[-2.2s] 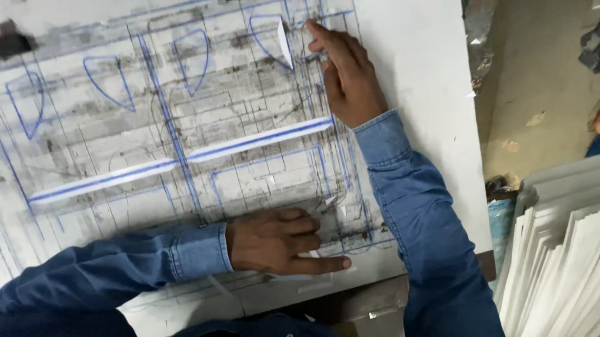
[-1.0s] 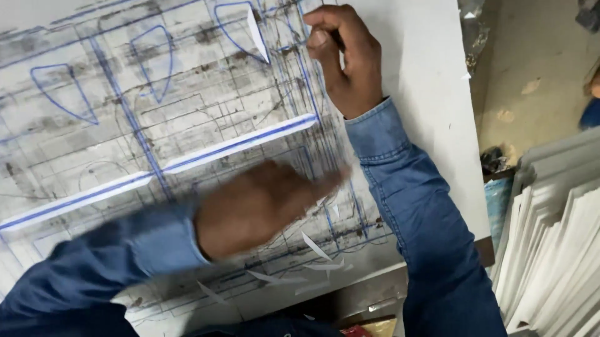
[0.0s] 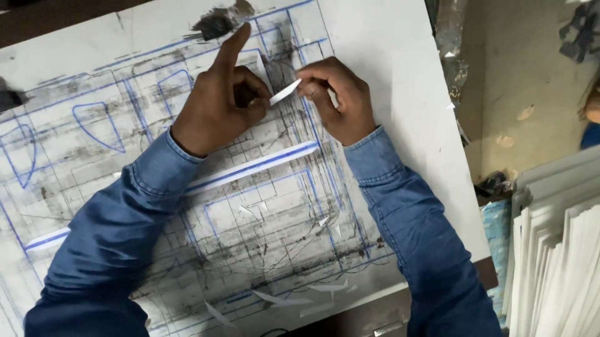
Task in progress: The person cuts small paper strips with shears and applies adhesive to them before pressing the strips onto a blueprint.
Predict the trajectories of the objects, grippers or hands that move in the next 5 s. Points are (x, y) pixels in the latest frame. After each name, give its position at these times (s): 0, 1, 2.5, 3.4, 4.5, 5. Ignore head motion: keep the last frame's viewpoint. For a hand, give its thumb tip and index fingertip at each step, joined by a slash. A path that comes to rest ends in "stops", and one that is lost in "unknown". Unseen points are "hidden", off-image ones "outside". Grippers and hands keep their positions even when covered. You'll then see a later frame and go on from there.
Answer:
tapered white paper strip: (285, 92) (276, 83) (278, 87) (318, 97) (286, 87) (283, 64)
left hand: (263, 103)/(245, 24) (269, 85)/(257, 43) (271, 94)/(262, 78) (288, 92)/(273, 57) (287, 101)/(266, 77) (258, 30)/outside
right hand: (310, 79)/(302, 71) (295, 88)/(304, 82) (303, 83)/(306, 81) (298, 104)/(308, 88) (300, 90)/(302, 86) (298, 80)/(295, 74)

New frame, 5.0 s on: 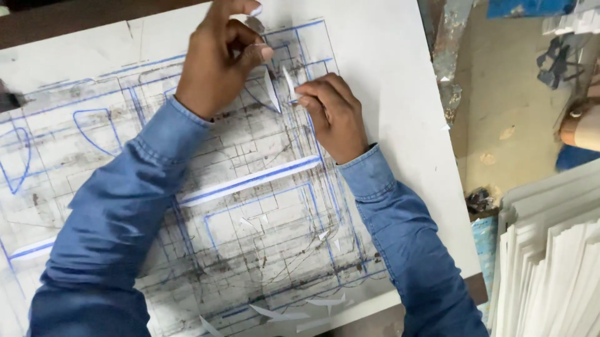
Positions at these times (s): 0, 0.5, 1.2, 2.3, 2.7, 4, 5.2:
tapered white paper strip: (289, 82) (285, 91) (277, 89) (278, 87) (276, 89) (264, 95) (264, 95)
tapered white paper strip: (267, 313) (267, 313) (267, 313) (267, 313) (267, 313) (267, 313) (263, 167)
left hand: (268, 51)/(251, 10) (286, 70)/(279, 29) (285, 62)/(273, 20) (274, 60)/(265, 16) (272, 61)/(268, 24) (261, 65)/(246, 46) (251, 184)/(242, 140)
right hand: (303, 97)/(300, 91) (300, 100)/(303, 99) (308, 111)/(286, 104) (307, 114)/(290, 105) (306, 114)/(288, 106) (309, 117)/(293, 114) (298, 104)/(286, 93)

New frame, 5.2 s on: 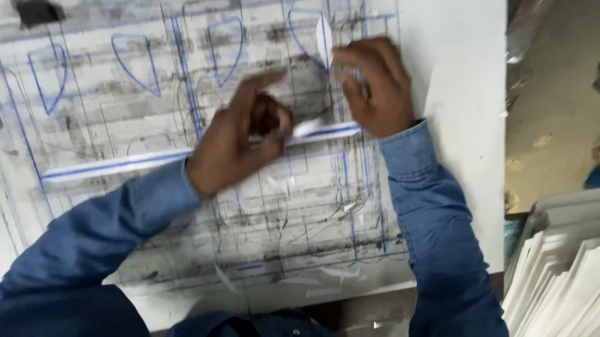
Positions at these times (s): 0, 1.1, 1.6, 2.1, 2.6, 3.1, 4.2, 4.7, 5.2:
tapered white paper strip: (306, 127) (327, 65) (318, 55) (320, 102) (315, 121) (331, 98) (327, 103) (327, 97) (204, 36)
left hand: (284, 145)/(285, 95) (305, 86)/(317, 38) (280, 56)/(289, 4) (301, 102)/(320, 80) (308, 117)/(319, 105) (317, 122)/(311, 110) (327, 113)/(332, 94) (325, 108)/(326, 53) (191, 0)/outside
right hand: (349, 65)/(342, 49) (357, 60)/(353, 43) (350, 89)/(332, 81) (341, 76)/(340, 82) (326, 102)/(329, 114) (347, 81)/(338, 91) (347, 95)/(348, 92) (341, 96)/(339, 87) (322, 110)/(319, 98)

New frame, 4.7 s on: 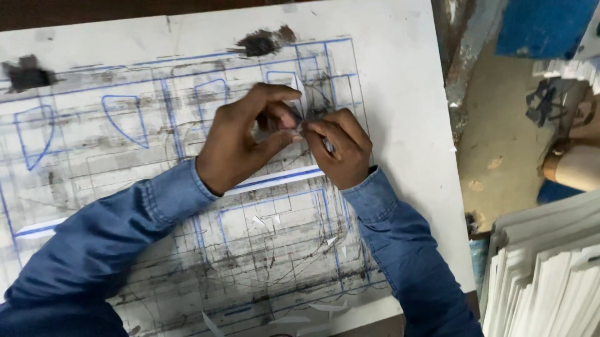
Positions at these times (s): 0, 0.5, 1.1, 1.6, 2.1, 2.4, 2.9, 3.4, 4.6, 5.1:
tapered white paper strip: (298, 130) (157, 87) (153, 102) (159, 98) (151, 95) (161, 95) (155, 93) stops
left hand: (297, 140)/(294, 94) (170, 53)/(156, 28) (188, 73)/(166, 33) (192, 75)/(170, 33) (186, 65)/(156, 18) (185, 62)/(153, 14) (188, 68)/(158, 20) (187, 69)/(159, 22) (191, 69)/(165, 27) (189, 72)/(161, 29)
right hand: (312, 127)/(309, 120) (296, 140)/(292, 130) (198, 93)/(208, 89) (196, 108)/(205, 102) (198, 109)/(194, 93) (197, 111)/(194, 95) (199, 109)/(194, 93) (198, 110)/(194, 94) (201, 110)/(195, 92) (196, 114)/(194, 93)

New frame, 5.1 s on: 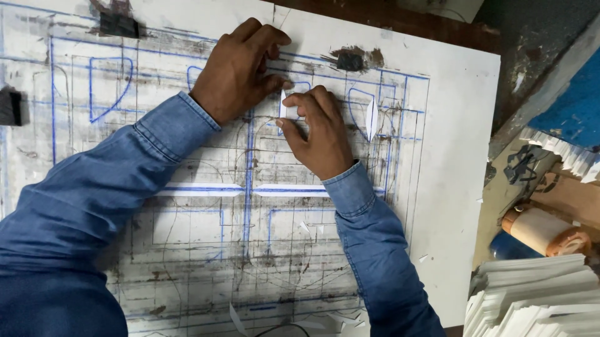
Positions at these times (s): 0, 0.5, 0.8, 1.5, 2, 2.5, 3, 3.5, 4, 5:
left hand: (285, 83)/(284, 42) (287, 83)/(285, 40) (286, 84)/(285, 41) (281, 85)/(283, 33) (258, 54)/(271, 18) (231, 143)/(235, 105) outside outside outside outside
right hand: (279, 122)/(288, 105) (280, 123)/(288, 105) (281, 123)/(288, 105) (288, 111)/(292, 104) (306, 97)/(306, 86) (337, 311)/(348, 292) outside outside outside outside

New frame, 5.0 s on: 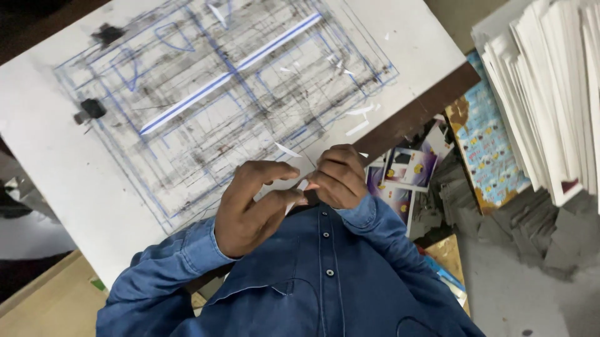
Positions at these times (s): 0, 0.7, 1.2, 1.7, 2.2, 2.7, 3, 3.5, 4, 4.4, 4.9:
tapered white paper strip: (297, 194) (223, 143) (202, 5) (213, 1) stops
left hand: (297, 197)/(300, 192) (215, 145)/(193, 116) (193, 2)/outside outside outside outside outside outside outside outside outside
right hand: (299, 181)/(312, 172) (233, 150)/(244, 139) (238, 33)/(235, 9) (234, 29)/(232, 7) (234, 35)/(223, 10) (232, 32)/(222, 7) stops

